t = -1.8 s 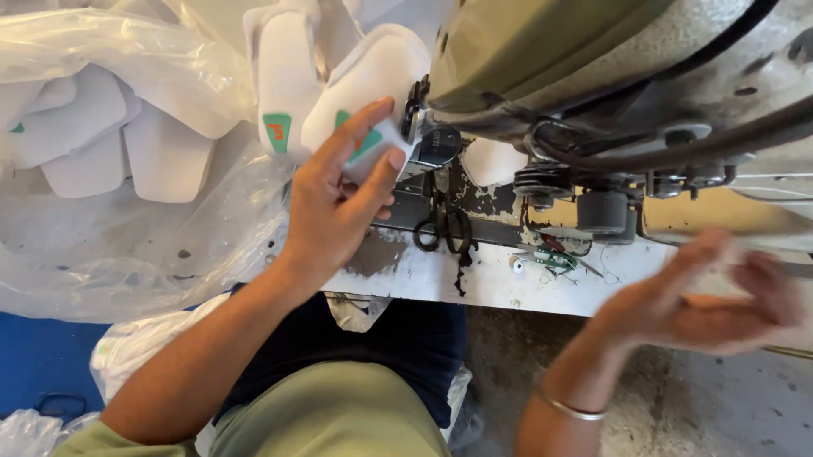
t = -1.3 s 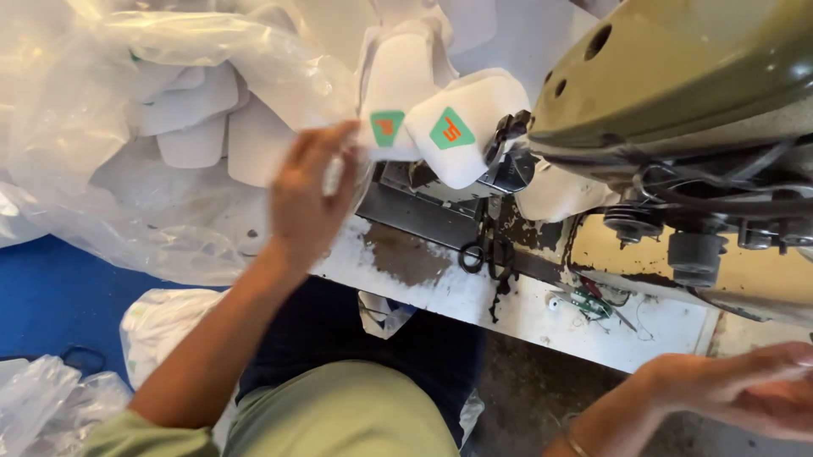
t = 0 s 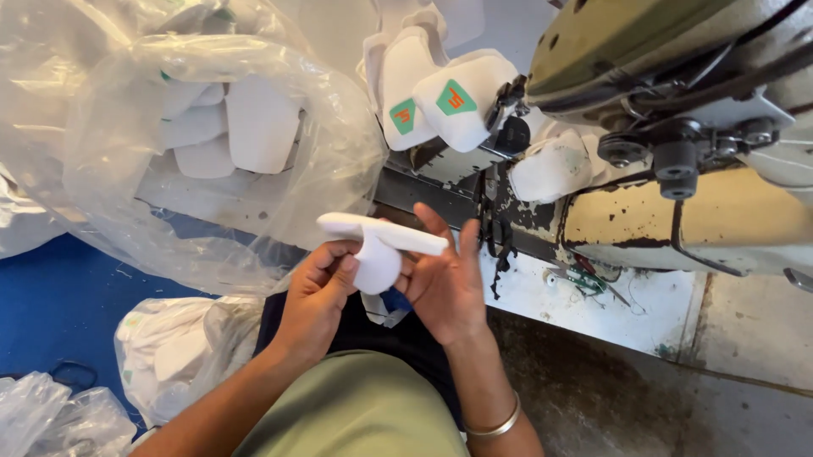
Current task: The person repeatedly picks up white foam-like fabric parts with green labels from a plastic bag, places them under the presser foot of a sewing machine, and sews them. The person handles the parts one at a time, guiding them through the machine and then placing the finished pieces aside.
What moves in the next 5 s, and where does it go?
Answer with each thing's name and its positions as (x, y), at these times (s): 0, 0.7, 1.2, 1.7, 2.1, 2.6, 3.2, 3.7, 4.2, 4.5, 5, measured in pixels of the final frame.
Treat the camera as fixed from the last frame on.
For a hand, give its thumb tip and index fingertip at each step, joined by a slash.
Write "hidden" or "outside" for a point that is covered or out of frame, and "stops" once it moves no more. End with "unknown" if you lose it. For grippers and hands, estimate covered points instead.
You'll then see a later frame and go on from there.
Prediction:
white padded shoe tongue with green label: (379, 248) (441, 264) (449, 174) (459, 114) (459, 109) (459, 77) (434, 92) (435, 132) (463, 97) (469, 93) (469, 93)
white padded shoe tongue with green label: (262, 123) (262, 123) (262, 123) (262, 123) (262, 123) (262, 123) (262, 123) (262, 123) (262, 123) (262, 123) (352, 211)
left hand: (348, 262)/(360, 252) (441, 297)/(466, 268) (514, 216)/(512, 143) (498, 150)/(518, 77) (493, 141)/(514, 69) (495, 90)/(517, 31) (458, 81)/(440, 44) (476, 160)/(471, 125) (497, 100)/(498, 71) (357, 113)/(335, 78) (370, 238)/(376, 226)
right hand: (464, 225)/(407, 219) (487, 286)/(483, 265) (520, 169)/(519, 157) unknown

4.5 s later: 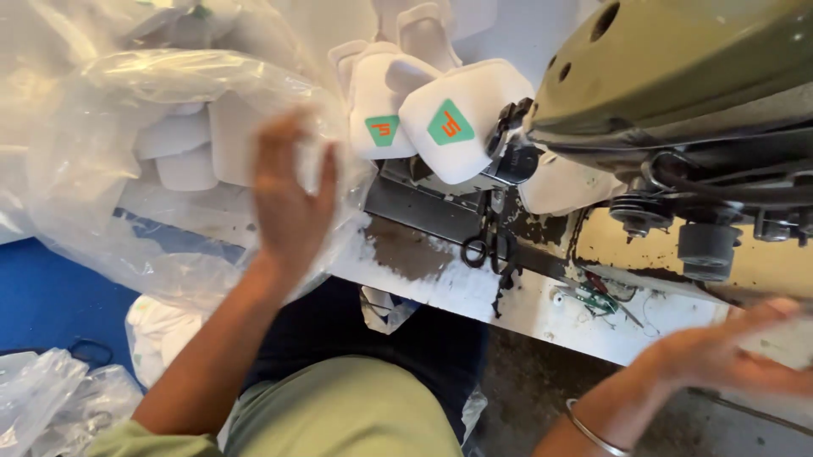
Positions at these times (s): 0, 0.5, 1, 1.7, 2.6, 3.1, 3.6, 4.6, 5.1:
white padded shoe tongue with green label: (241, 137) (341, 235) (398, 281) (460, 180) (475, 125) (470, 94) (431, 114) (469, 126) (462, 130)
white padded shoe tongue with green label: (169, 133) (169, 133) (169, 133) (169, 133) (169, 133) (169, 133) (169, 133) (169, 133) (183, 101)
left hand: (334, 148)/(306, 114) (344, 289)/(348, 283) (395, 314)/(421, 291) (518, 249)/(509, 158) (481, 188)/(525, 95) (480, 146)/(510, 56) (441, 135)/(417, 82) (440, 163)/(447, 124) (205, 133)/(201, 109)
right hand: (758, 312)/outside (398, 267)/(381, 248) (445, 292)/(418, 277) (531, 186)/(553, 191) (555, 197)/(554, 206) (519, 154)/(533, 190) (515, 157)/(535, 193) (768, 315)/(788, 332) (453, 265)/(467, 256)

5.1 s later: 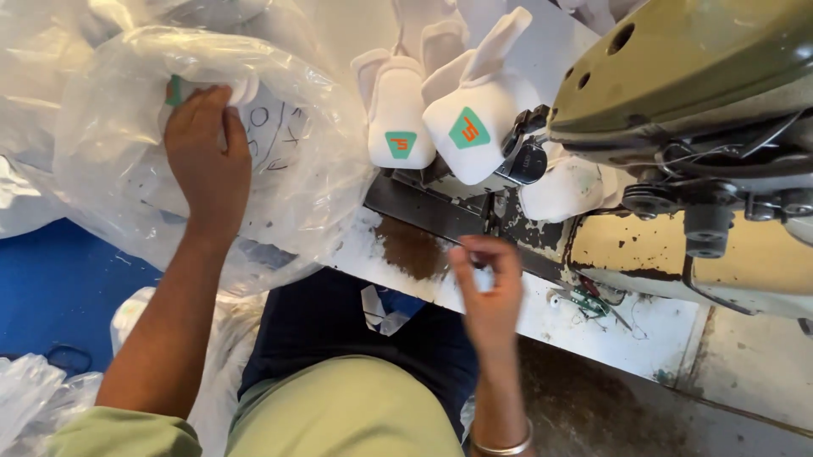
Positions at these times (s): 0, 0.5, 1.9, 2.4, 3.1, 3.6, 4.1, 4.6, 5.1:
white padded shoe tongue with green label: (210, 91) (271, 162) (488, 166) (498, 148) (505, 99) (463, 131) (480, 142) (501, 110) (472, 114)
white padded shoe tongue with green label: (237, 144) (237, 144) (237, 144) (237, 144) (237, 144) (237, 144) (237, 144) (237, 144) (282, 172)
left hand: (231, 122)/(229, 98) (274, 207)/(278, 189) (520, 224)/(529, 141) (503, 212)/(528, 134) (506, 149)/(536, 82) (458, 153)/(447, 113) (495, 195)/(494, 154) (506, 150)/(510, 113) (291, 215)/(261, 166)
right hand: (462, 255)/(475, 247) (388, 275)/(381, 265) (566, 209)/(596, 212) (763, 292)/(785, 306) (533, 161)/(547, 192) (533, 168)/(546, 196) (535, 187)/(556, 204) (752, 302)/(783, 321) (500, 257)/(523, 248)

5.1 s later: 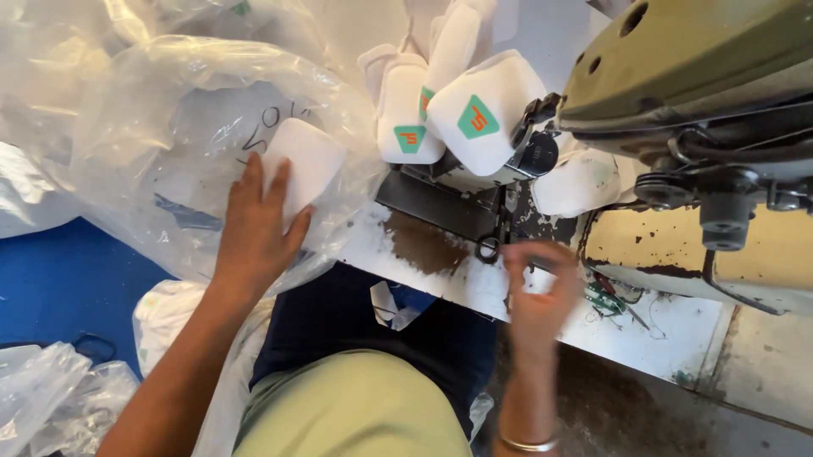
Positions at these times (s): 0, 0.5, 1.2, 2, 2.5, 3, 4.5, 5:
white padded shoe tongue with green label: (299, 168) (411, 234) (470, 219) (500, 131) (510, 102) (466, 102) (488, 124) (488, 124)
large clear plastic bag: (216, 152) (216, 152) (216, 152) (216, 152) (216, 152) (216, 152) (216, 152) (199, 129)
left hand: (308, 210)/(279, 161) (363, 246)/(389, 242) (506, 290)/(528, 227) (514, 194)/(545, 112) (519, 141)/(562, 75) (528, 152)/(517, 86) (417, 145)/(412, 111) (218, 68)/(199, 24)
right hand: (512, 251)/(535, 241) (450, 262)/(431, 248) (525, 227)/(518, 213) (794, 289)/outside (540, 152)/(554, 179) (541, 150)/(558, 176) (776, 300)/outside (286, 210)/(304, 155)

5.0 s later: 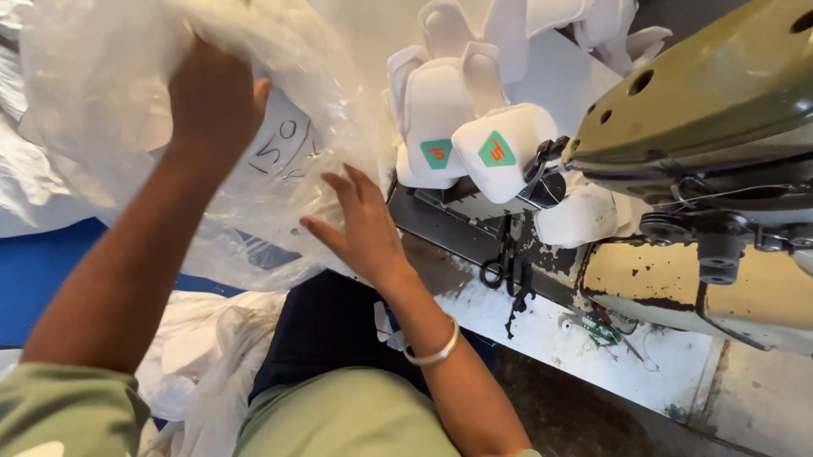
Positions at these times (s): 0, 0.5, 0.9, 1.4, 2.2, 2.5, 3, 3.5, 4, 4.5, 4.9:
white padded shoe tongue with green label: hidden hidden hidden (249, 160) (395, 279) (411, 294) (432, 315) (457, 246) (483, 183) (487, 165) (491, 159)
white padded shoe tongue with green label: hidden (309, 149) (322, 131) (303, 138) stops
stack of white shoe tongues with green labels: hidden (250, 175) (252, 154) (232, 159) stops
large clear plastic bag: (216, 140) (213, 129) (225, 159) stops
left hand: (253, 90)/(242, 51) (302, 195)/(321, 161) (334, 199)/(324, 153) (317, 213)/(278, 167) (379, 294)/(365, 245) (411, 303)/(393, 243) (453, 361)/(471, 333) (511, 304)/(527, 252) (542, 233)/(546, 160) (541, 218)/(554, 145) (530, 209)/(550, 143)
right hand: (306, 223)/(328, 173) (342, 185)/(355, 133) (382, 229)/(394, 198) (429, 301)/(435, 283) (456, 327)/(478, 290) (438, 333)/(445, 312) (473, 337)/(469, 332) (518, 261)/(520, 245) (677, 262)/(707, 270) (757, 310)/(781, 322) (692, 272)/(709, 265)

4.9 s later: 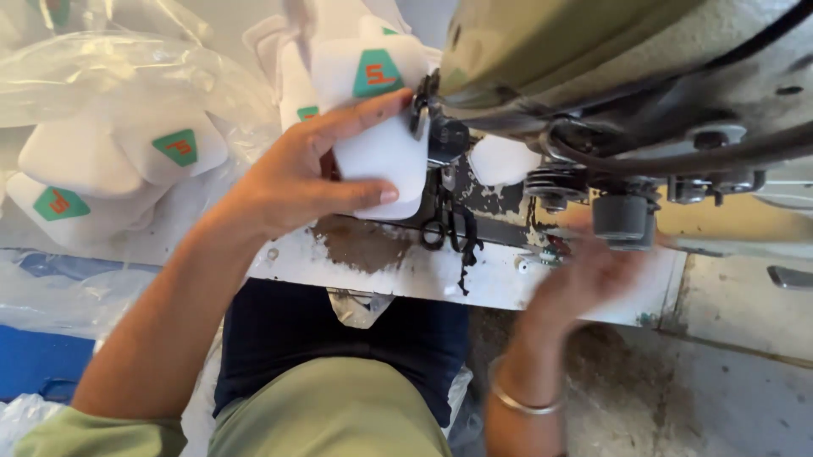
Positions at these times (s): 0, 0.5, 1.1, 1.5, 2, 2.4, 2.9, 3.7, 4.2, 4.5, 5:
white padded shoe tongue with green label: (375, 124) (365, 88) (355, 157) (363, 130) (381, 113) (391, 99) (391, 99) (391, 99) (391, 99) (391, 99) hidden
white padded shoe tongue with green label: (171, 135) (171, 135) (171, 135) (171, 135) (171, 135) (184, 158) (332, 288) (385, 172) (371, 138) (373, 132) (381, 90)
left hand: (392, 196)/(403, 101) (389, 146)/(386, 47) (367, 216)/(358, 181) (386, 185)/(373, 132) (324, 176)/(310, 122) (181, 194)/(41, 159) (268, 342)/(212, 258) (437, 251)/(412, 165) (417, 223)/(413, 121) (404, 213)/(409, 114) (392, 160)/(413, 69)
right hand: (609, 223)/(626, 212) (420, 157)/(446, 188) (423, 166)/(444, 188) (512, 205)/(538, 216) (674, 257)/(715, 271) (465, 259)/(494, 250) (331, 346)/(334, 318) (447, 190)/(464, 189) (696, 248)/(730, 263) (663, 240)/(654, 249) (422, 165)/(448, 195)

